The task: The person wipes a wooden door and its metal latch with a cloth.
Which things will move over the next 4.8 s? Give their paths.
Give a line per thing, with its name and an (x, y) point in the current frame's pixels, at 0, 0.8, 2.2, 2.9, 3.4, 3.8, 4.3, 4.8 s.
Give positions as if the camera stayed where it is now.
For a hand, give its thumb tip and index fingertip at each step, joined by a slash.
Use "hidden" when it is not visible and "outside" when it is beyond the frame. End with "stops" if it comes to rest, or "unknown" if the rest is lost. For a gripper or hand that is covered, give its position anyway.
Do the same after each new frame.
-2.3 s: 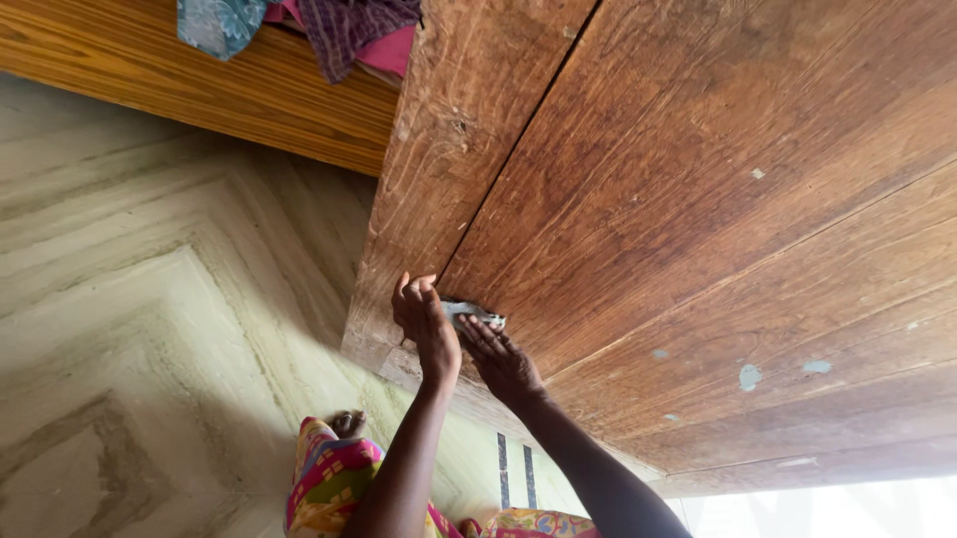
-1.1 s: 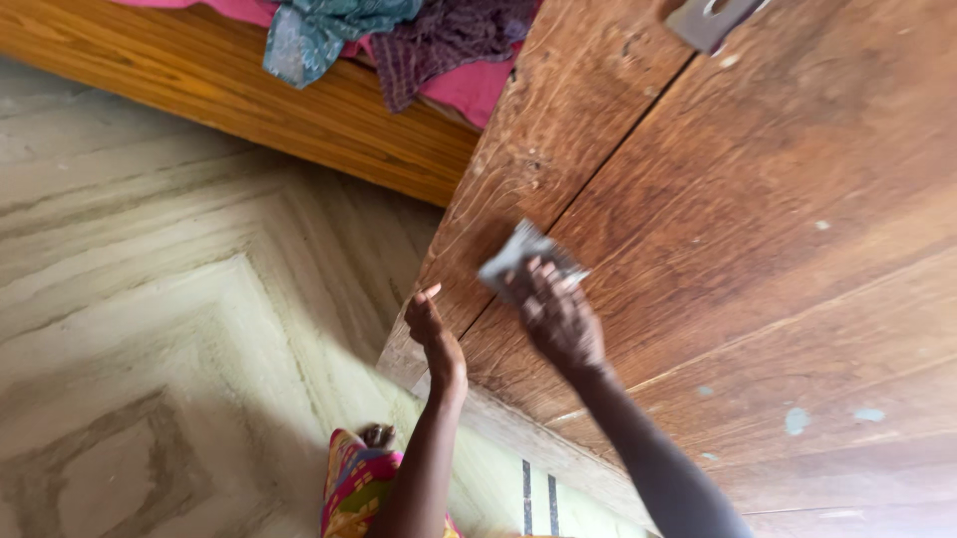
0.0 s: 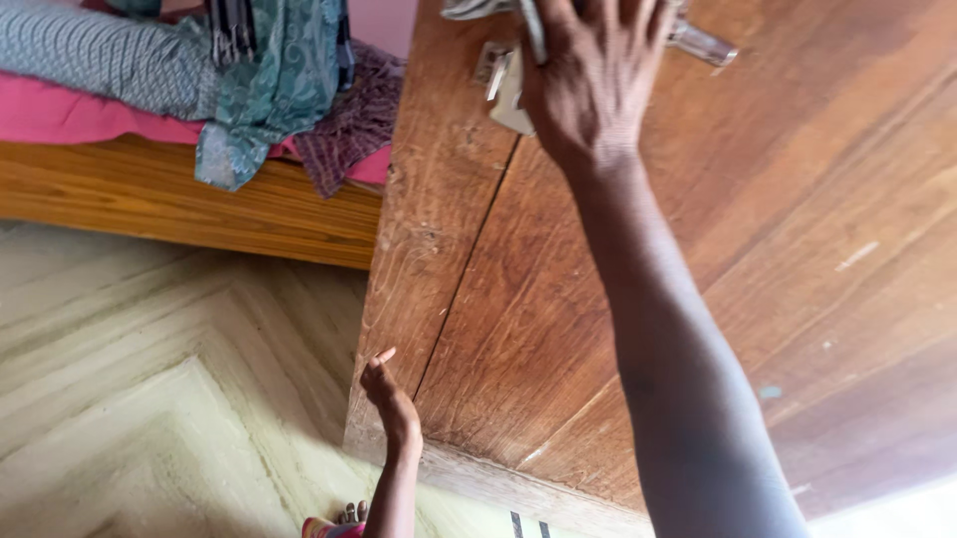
grey cloth: hidden outside (674, 24) (696, 14) (694, 15) (687, 14) (710, 104) (798, 48)
left hand: (371, 362)/(389, 349) (470, 220)/(449, 190) (579, 78)/outside (570, 94)/outside (577, 82)/outside (577, 82)/outside (552, 69)/outside (555, 65)/outside

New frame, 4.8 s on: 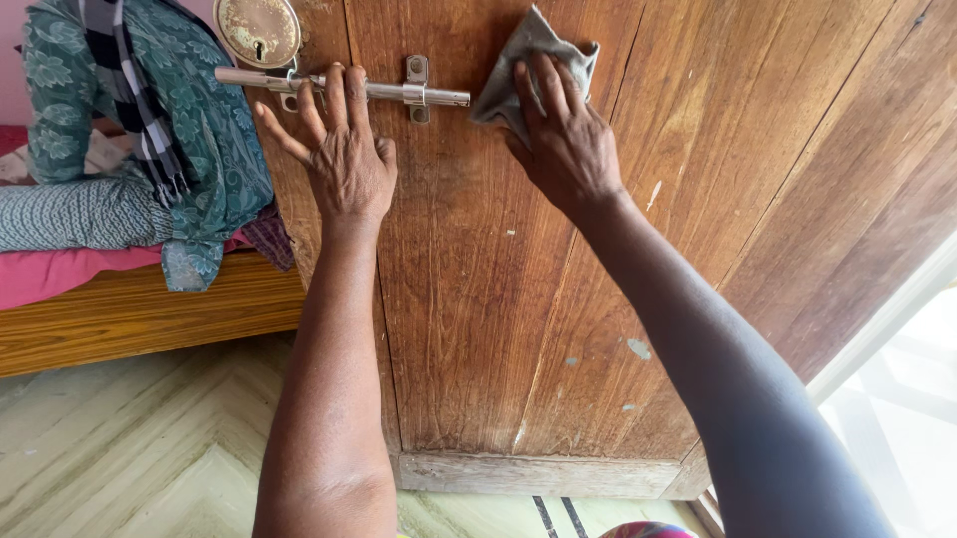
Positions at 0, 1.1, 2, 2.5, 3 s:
grey cloth: (534, 75) (746, 57) (565, 255) (618, 255) (808, 108)
left hand: (381, 140)/(347, 69) (384, 153)/(342, 78) (362, 158)/(338, 96) (357, 161)/(331, 100) (347, 160)/(328, 103)
right hand: (503, 143)/(515, 78) (658, 80)/(733, 16) (504, 308)/(549, 249) (564, 306)/(603, 246) (712, 133)/(806, 84)

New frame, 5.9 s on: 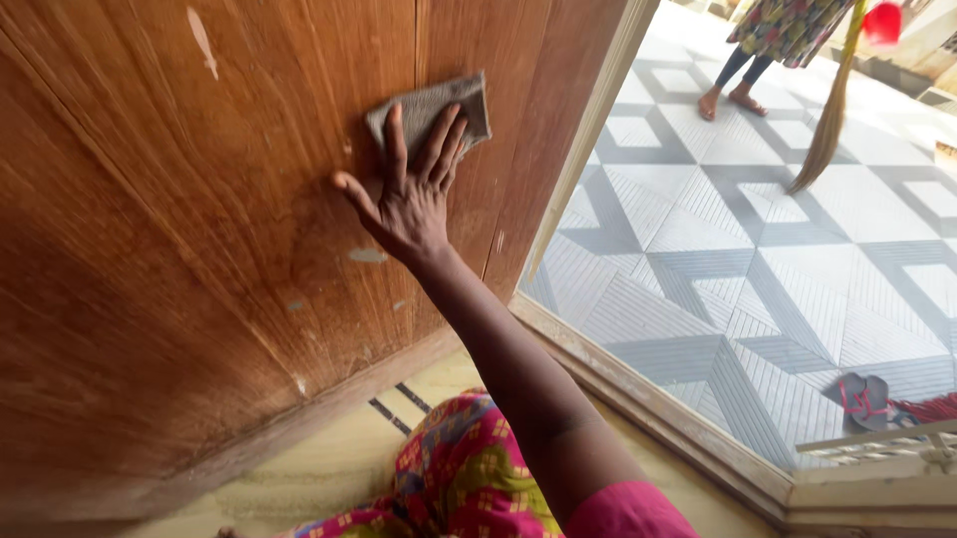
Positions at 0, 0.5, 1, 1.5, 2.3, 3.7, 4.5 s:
grey cloth: (429, 123) (423, 302) outside (325, 260) outside outside outside
right hand: (339, 182)/(400, 111) (378, 343)/(402, 292) outside (278, 333)/(267, 275) outside outside outside

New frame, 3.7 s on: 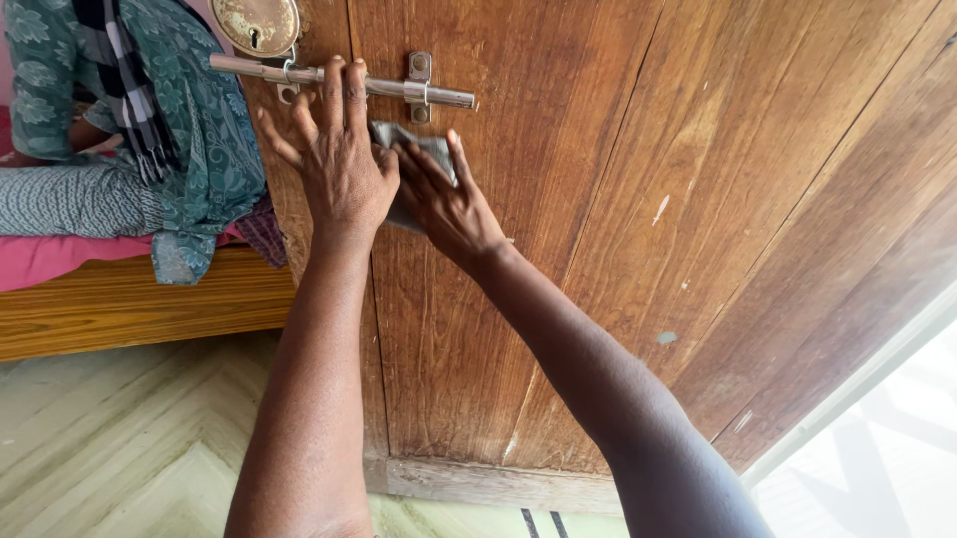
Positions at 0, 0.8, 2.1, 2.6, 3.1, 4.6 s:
grey cloth: (413, 172) (423, 257) (593, 272) (558, 398) (721, 427) (612, 402)
left hand: (385, 152)/(349, 68) (369, 138)/(348, 71) (358, 127)/(323, 75) unknown
right hand: (425, 208)/(389, 168) (417, 299)/(403, 259) (554, 298)/(584, 260) (541, 413)/(553, 390) (716, 410)/(720, 428) (612, 428)/(627, 414)

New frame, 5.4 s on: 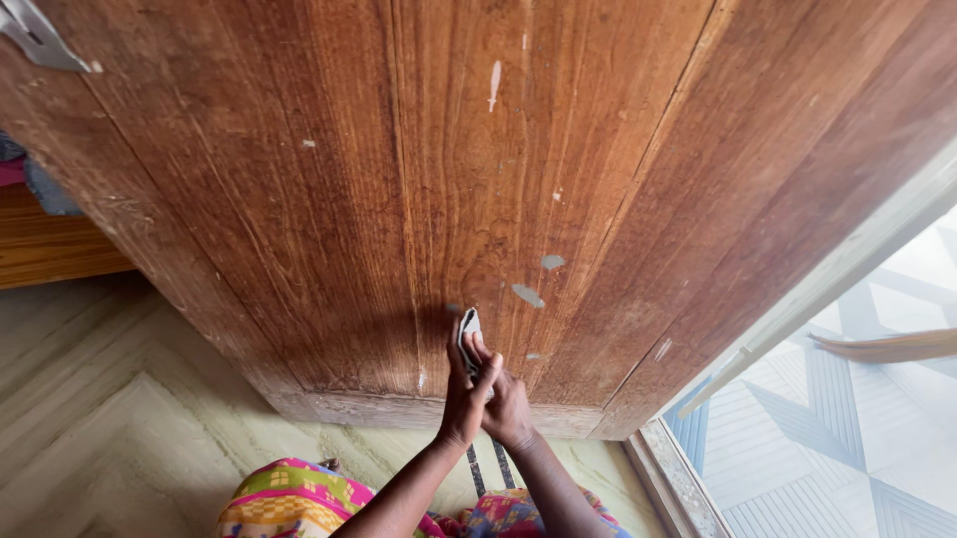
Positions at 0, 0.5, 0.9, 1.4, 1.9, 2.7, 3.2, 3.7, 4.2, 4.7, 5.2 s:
grey cloth: (471, 342) (459, 342) (459, 336) (481, 339) (472, 351) (579, 245) (585, 287) (828, 69) (654, 341) (511, 173) (558, 214)
left hand: (494, 357)/(462, 318) (432, 337)/(458, 332) (447, 339)/(467, 325) (486, 355)/(468, 330) (462, 350)/(468, 337) (605, 289)/(632, 254) (592, 317)/(624, 293) (864, 154)/(927, 67) (647, 374)/(690, 353) (548, 248)/(559, 176) (591, 258)/(611, 216)
right hand: (469, 381)/(482, 334) (454, 375)/(460, 348) (464, 371)/(463, 356) (503, 348)/(487, 348) (545, 346)/(520, 335) (658, 347)/(701, 345) (651, 352)/(696, 351) (684, 360)/(709, 367) (695, 384)/(695, 381) (644, 347)/(670, 351) (633, 343)/(667, 349)

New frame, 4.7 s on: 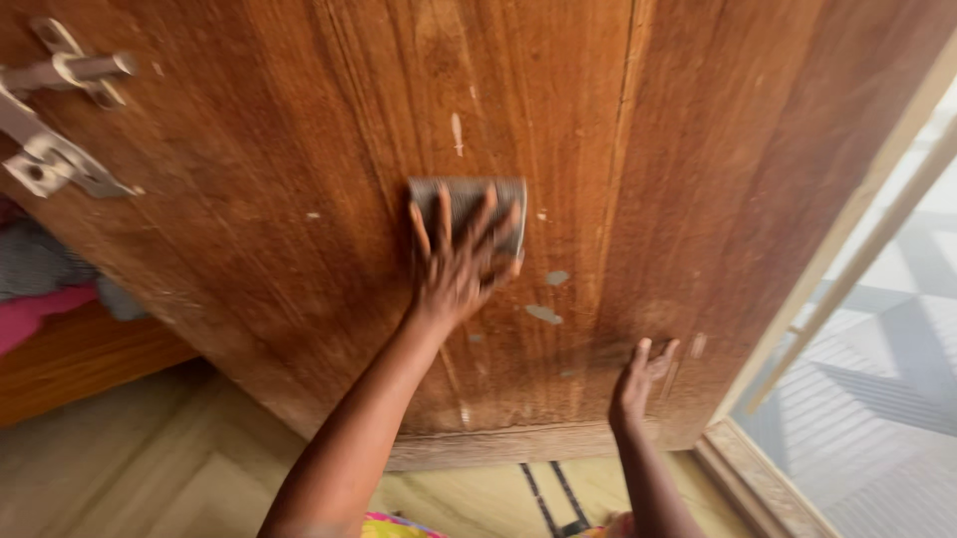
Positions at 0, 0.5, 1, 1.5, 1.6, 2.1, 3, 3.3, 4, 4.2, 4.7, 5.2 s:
grey cloth: (467, 221) (522, 243) (502, 386) (384, 147) (388, 152) (407, 181) (413, 188) (415, 189) (419, 188) (418, 192) (460, 245) (507, 364)
left hand: (515, 275)/(508, 213) (563, 273)/(567, 233) (523, 413)/(527, 382) (448, 181)/(411, 127) (456, 181)/(416, 127) (470, 206)/(433, 156) (472, 213)/(437, 165) (473, 216)/(439, 167) (476, 217)/(444, 169) (471, 219)/(441, 172) (514, 280)/(497, 239) (505, 399)/(520, 365)
right hand: (646, 341)/(678, 339) (635, 340)/(673, 338) (638, 339)/(680, 340) (610, 339)/(633, 325) (572, 359)/(570, 347) (567, 355)/(595, 317) (479, 448)/(477, 465) (515, 389)/(502, 364) (694, 339)/(715, 328) (611, 346)/(650, 315) (544, 408)/(559, 401) (510, 404)/(515, 383)

